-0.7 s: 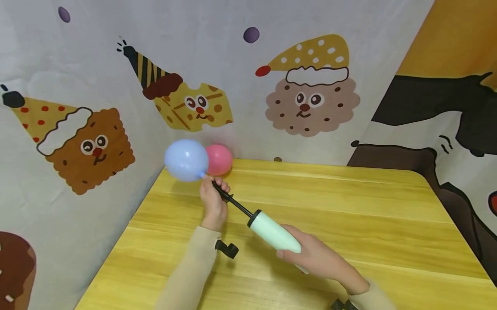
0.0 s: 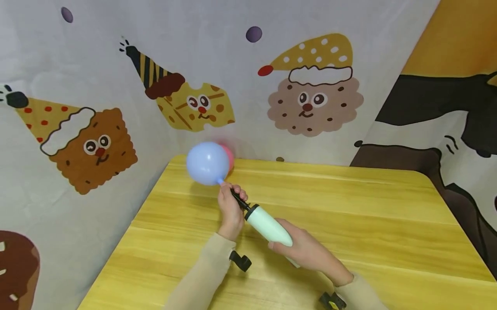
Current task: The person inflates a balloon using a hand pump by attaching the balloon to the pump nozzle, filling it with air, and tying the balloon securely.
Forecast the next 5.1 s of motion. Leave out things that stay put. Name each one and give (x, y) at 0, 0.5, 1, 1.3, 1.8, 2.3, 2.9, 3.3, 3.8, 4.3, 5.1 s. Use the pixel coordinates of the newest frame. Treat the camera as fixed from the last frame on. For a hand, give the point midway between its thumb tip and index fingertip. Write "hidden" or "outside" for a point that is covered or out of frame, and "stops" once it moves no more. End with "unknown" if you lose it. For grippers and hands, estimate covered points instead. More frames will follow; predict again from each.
light blue balloon: (207, 164) (183, 164) (204, 164) (200, 165) (189, 168) (201, 171) (199, 167) (208, 165) (192, 168) (204, 167) (178, 158)
mint green hand pump: (264, 223) (275, 232) (261, 224) (266, 230) (268, 231) (261, 225) (270, 230) (266, 223) (273, 231) (260, 224) (308, 220)
left hand: (228, 184) (207, 177) (227, 187) (220, 185) (219, 188) (222, 186) (227, 189) (230, 185) (219, 185) (228, 188) (208, 181)
right hand: (270, 234) (286, 245) (268, 235) (276, 241) (276, 242) (270, 236) (278, 241) (275, 236) (284, 243) (267, 236) (318, 233)

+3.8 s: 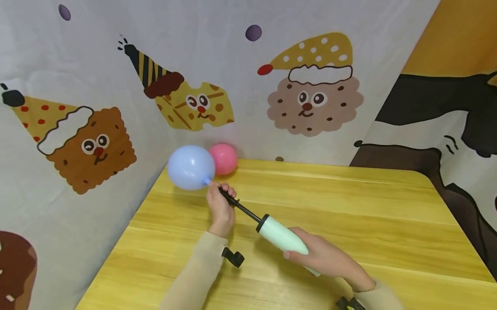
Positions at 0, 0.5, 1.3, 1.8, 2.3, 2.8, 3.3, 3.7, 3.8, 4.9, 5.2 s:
light blue balloon: (191, 168) (203, 167) (177, 157) (202, 152) (244, 149) (259, 155) (292, 173) (302, 178) (300, 181) (309, 165) (297, 163)
mint green hand pump: (273, 231) (259, 224) (308, 221) (360, 210) (380, 211) (383, 215) (387, 218) stops
left hand: (218, 185) (227, 188) (207, 181) (221, 183) (242, 188) (254, 195) (276, 209) (289, 215) (293, 215) (294, 221) (296, 223)
right hand: (283, 244) (267, 236) (318, 233) (370, 226) (393, 227) (389, 218) (310, 209) (294, 208) (291, 209) (308, 186) (298, 188)

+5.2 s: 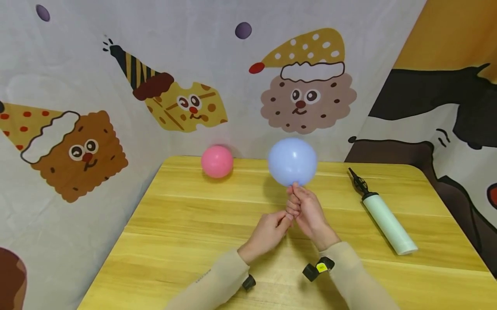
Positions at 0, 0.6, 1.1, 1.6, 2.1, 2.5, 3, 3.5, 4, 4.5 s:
light blue balloon: (292, 162) (273, 179) (256, 188) (231, 187) (241, 192) (250, 192) (242, 196) (232, 190) (252, 209) (272, 236)
left hand: (293, 222) (281, 200) (281, 207) (256, 195) (270, 204) (277, 215) (274, 214) (265, 200) (282, 207) (285, 193)
right hand: (294, 188) (286, 208) (279, 216) (292, 221) (287, 223) (285, 222) (296, 225) (319, 213) (312, 176) (306, 168)

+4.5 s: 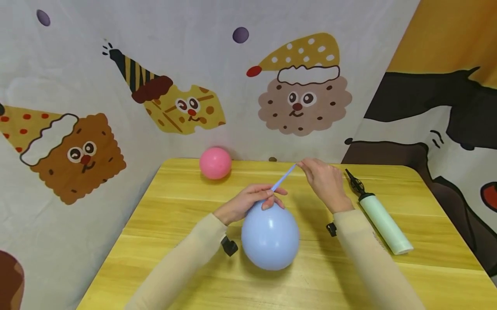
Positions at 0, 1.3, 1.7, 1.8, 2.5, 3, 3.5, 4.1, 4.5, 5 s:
light blue balloon: (270, 236) (271, 221) (261, 216) (261, 216) (268, 216) (275, 229) (274, 229) (270, 234) stops
left hand: (282, 194) (279, 177) (282, 183) (283, 184) (281, 189) (274, 186) (273, 187) (273, 190) (275, 190) (278, 186)
right hand: (303, 169) (287, 194) (287, 195) (287, 195) (283, 189) (275, 185) (276, 185) (274, 190) (275, 190) (285, 191)

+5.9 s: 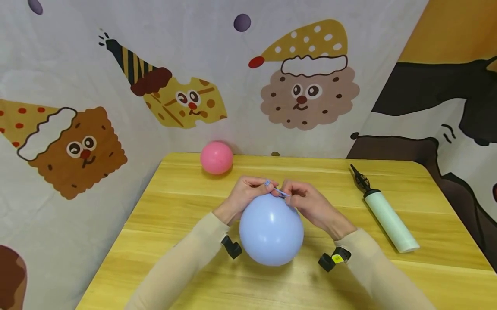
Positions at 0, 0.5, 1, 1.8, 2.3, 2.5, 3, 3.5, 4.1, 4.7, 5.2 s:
light blue balloon: (271, 230) (276, 230) (281, 228) (275, 235) (266, 238) (265, 240) (259, 244) (276, 233) (253, 234) (259, 228) (257, 227)
left hand: (278, 186) (282, 189) (284, 190) (279, 192) (277, 195) (274, 195) (276, 203) (271, 202) (271, 217) (272, 206) (272, 202)
right hand: (288, 202) (291, 198) (291, 189) (286, 192) (285, 195) (283, 195) (279, 197) (281, 194) (279, 196) (276, 196) (277, 200)

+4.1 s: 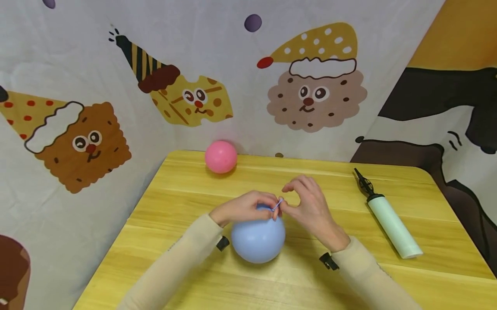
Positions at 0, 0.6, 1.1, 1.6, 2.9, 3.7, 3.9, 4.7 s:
light blue balloon: (258, 234) (263, 229) (261, 227) (259, 230) (270, 235) (262, 224) (261, 223) (266, 212)
left hand: (276, 218) (277, 207) (277, 203) (279, 210) (281, 196) stops

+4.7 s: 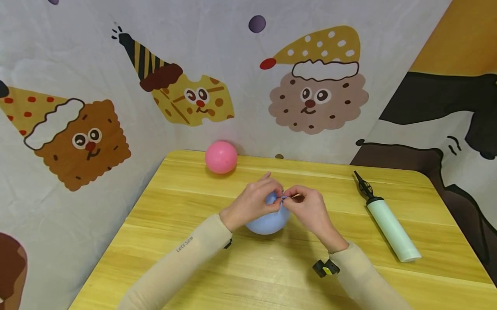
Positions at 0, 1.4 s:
light blue balloon: (267, 213) (262, 199)
left hand: (281, 198) (268, 197)

